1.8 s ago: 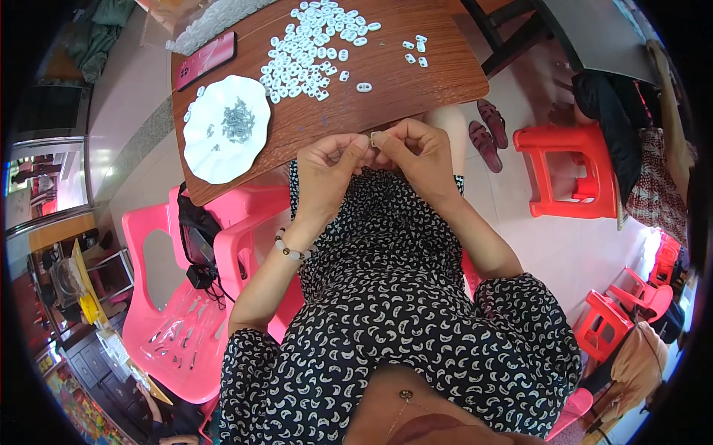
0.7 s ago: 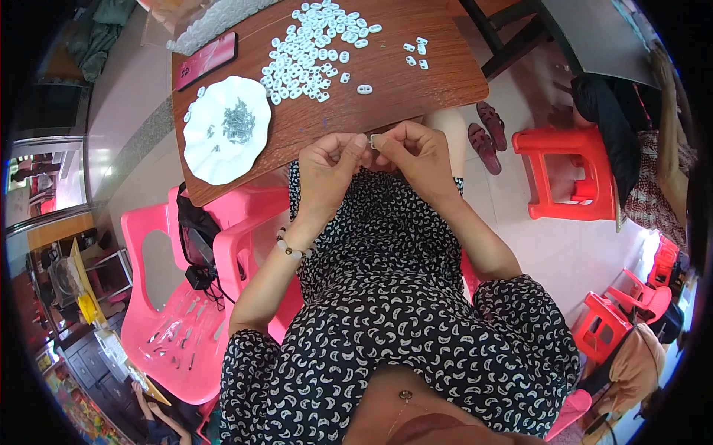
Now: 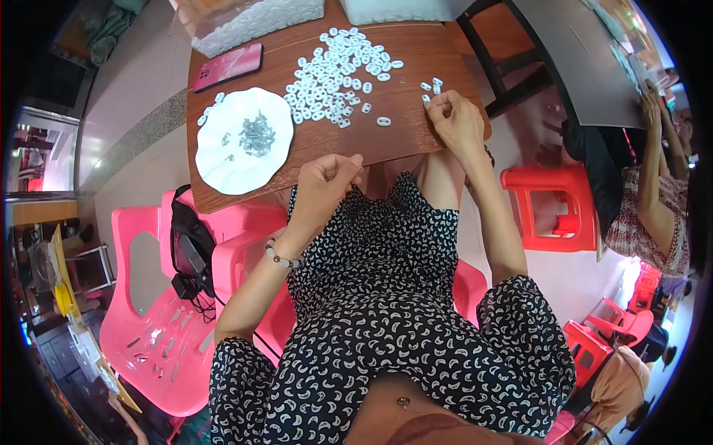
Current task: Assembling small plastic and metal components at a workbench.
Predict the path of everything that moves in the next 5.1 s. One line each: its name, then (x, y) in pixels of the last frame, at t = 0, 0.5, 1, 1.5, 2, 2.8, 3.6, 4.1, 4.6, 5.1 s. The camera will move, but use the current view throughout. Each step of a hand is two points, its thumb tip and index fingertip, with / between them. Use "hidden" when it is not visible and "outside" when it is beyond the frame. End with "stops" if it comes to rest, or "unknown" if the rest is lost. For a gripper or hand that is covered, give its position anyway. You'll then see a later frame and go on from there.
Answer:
small white plastic insert: (367, 108) (368, 108) (374, 100) (388, 137) (393, 153) (392, 155) stops
tiny metal spring: hidden hidden hidden (366, 142) (383, 149) hidden hidden hidden (382, 157) hidden
left hand: (359, 159)/(362, 174) (354, 165)/(358, 170) (362, 163)/(366, 168) (361, 142)/(368, 147) (373, 148)/(382, 157) (376, 151)/(384, 162) (378, 155)/(383, 162) (379, 155)/(384, 165) (368, 150)/(383, 162) (368, 150)/(380, 159)
right hand: (432, 105)/(439, 109) (378, 107)/(373, 103) (381, 102)/(381, 95) (395, 140)/(393, 138) (398, 155)/(398, 161) (397, 154)/(399, 166) stops

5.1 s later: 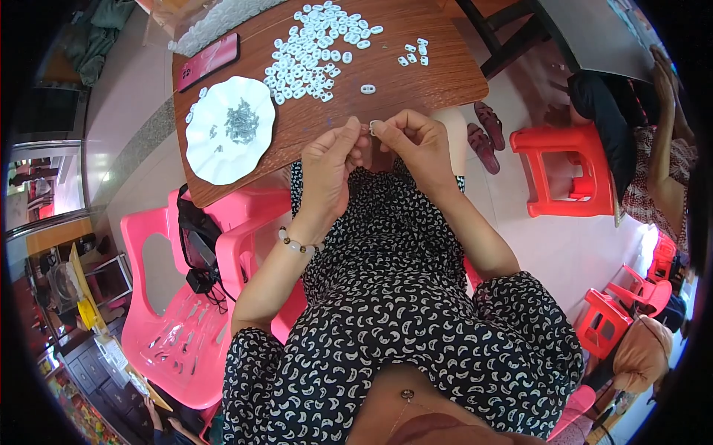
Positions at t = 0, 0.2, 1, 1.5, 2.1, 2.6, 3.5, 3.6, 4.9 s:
left hand: (351, 122)/(366, 130) (355, 123)/(368, 133) (362, 130)/(369, 132) (353, 123)/(372, 131) (358, 132)/(366, 131) (360, 134)/(368, 132) (349, 126)/(365, 131) stops

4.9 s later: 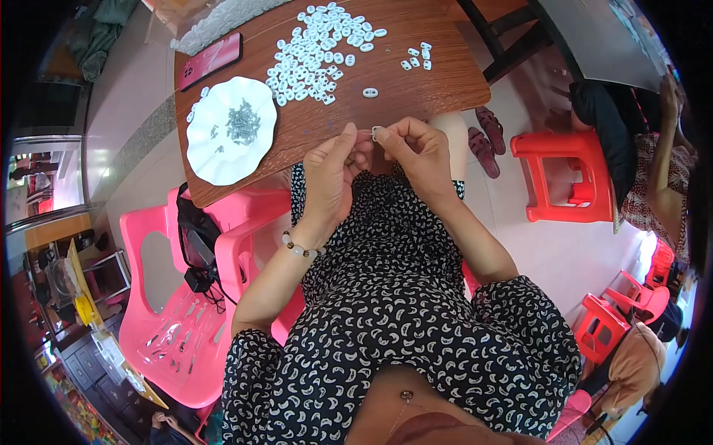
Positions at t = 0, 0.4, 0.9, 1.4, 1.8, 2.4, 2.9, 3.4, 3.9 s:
small white plastic insert: (377, 132) (389, 121) (403, 113) (401, 112) (401, 113) (407, 111) (399, 120) (395, 123) (392, 127)
white oval two-hole plastic shell: (350, 60) (350, 60) (350, 59) (355, 64) (357, 66) (362, 78) (378, 120) (378, 121) (380, 127)
tiny metal spring: (369, 133) (379, 120) (393, 112) (392, 112) (391, 112) (398, 109) (389, 120) (386, 123) hidden
left hand: (348, 128)/(367, 134) (337, 120)/(345, 118) (348, 64)/(345, 53) (348, 72)/(346, 57) (353, 69)/(351, 57) (350, 75)/(362, 80) (366, 115)/(382, 120) (364, 116)/(380, 121) (367, 124)/(381, 128)
right hand: (381, 132)/(382, 142) (395, 122)/(393, 133) (409, 115)/(406, 125) (407, 115)/(404, 124) (407, 114)/(403, 124) (412, 113)/(409, 123) (407, 119)/(405, 130) (400, 121)/(400, 131) (389, 130)/(392, 139)

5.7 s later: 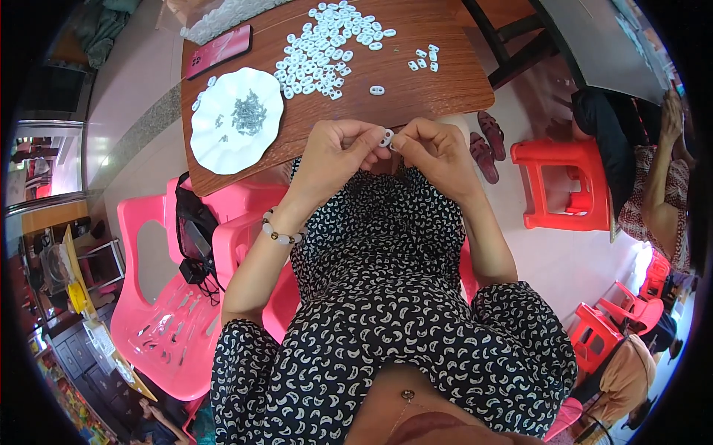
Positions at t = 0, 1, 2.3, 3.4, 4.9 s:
small white plastic insert: (391, 141) (404, 131) (426, 158) (423, 163) (434, 167)
white oval two-hole plastic shell: (385, 138) (398, 128) (421, 155) (419, 159) (432, 165)
left hand: (383, 131)/(389, 137) (389, 120)/(402, 131) (414, 149)/(420, 165) (405, 151)/(415, 161) (418, 161)/(426, 177)
right hand: (396, 142)/(398, 152) (407, 134)/(409, 142) (432, 159)/(397, 136) (424, 162)/(397, 141) (430, 179)/(409, 151)

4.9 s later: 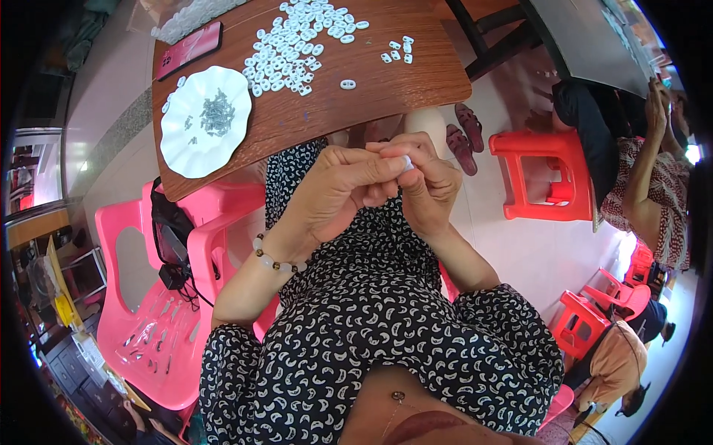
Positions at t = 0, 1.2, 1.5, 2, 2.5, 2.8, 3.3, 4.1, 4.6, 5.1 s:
small white plastic insert: (409, 165) (382, 126) (377, 92) hidden hidden hidden hidden hidden hidden hidden
white oval two-hole plastic shell: (407, 162) (379, 122) (375, 90) hidden hidden hidden hidden hidden hidden hidden
small white plastic insert: hidden (311, 66) (311, 66) (311, 66) (311, 66) (313, 68) (317, 66) (354, 86) (336, 108) (304, 107)
left hand: (392, 159)/(400, 175) (365, 111)/(371, 141) (355, 106)/(376, 121) (335, 121)/(352, 135) (334, 141)/(348, 141) (330, 143)/(345, 142) (331, 144)/(341, 143) (181, 133)/(180, 129) (192, 119)/(191, 114) (196, 110)/(195, 100)
right hand: (404, 178)/(382, 149) (388, 129)/(368, 104) (379, 92)/(368, 75) outside (336, 53)/(335, 48) (330, 68)/(327, 61) (327, 66)/(329, 58) (365, 89)/(366, 81) (349, 110)/(352, 100) (318, 109)/(315, 100)

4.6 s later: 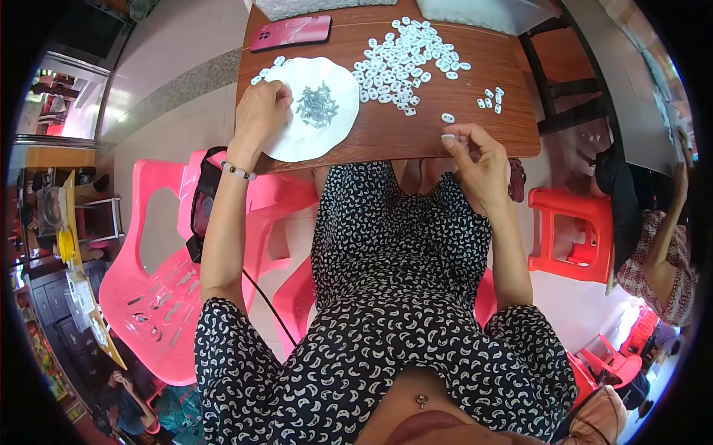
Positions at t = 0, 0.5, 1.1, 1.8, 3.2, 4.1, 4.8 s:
small white plastic insert: (448, 137) (423, 127) hidden hidden (461, 172) stops
tiny metal spring: hidden (291, 88) (374, 117) hidden (444, 168) (446, 161) hidden
left hand: (283, 99)/(283, 94) (293, 92)/(293, 82) (371, 120)/(374, 112) (424, 152)/(427, 162) (436, 157)/(440, 164) (441, 160)/(443, 165) (445, 166)/(443, 168)
right hand: (448, 141)/(451, 132) (423, 132)/(422, 122) (383, 130)/(384, 121) (444, 167)/(446, 160) (460, 179)/(459, 177) (457, 168)/(455, 173) (454, 170)/(451, 176)

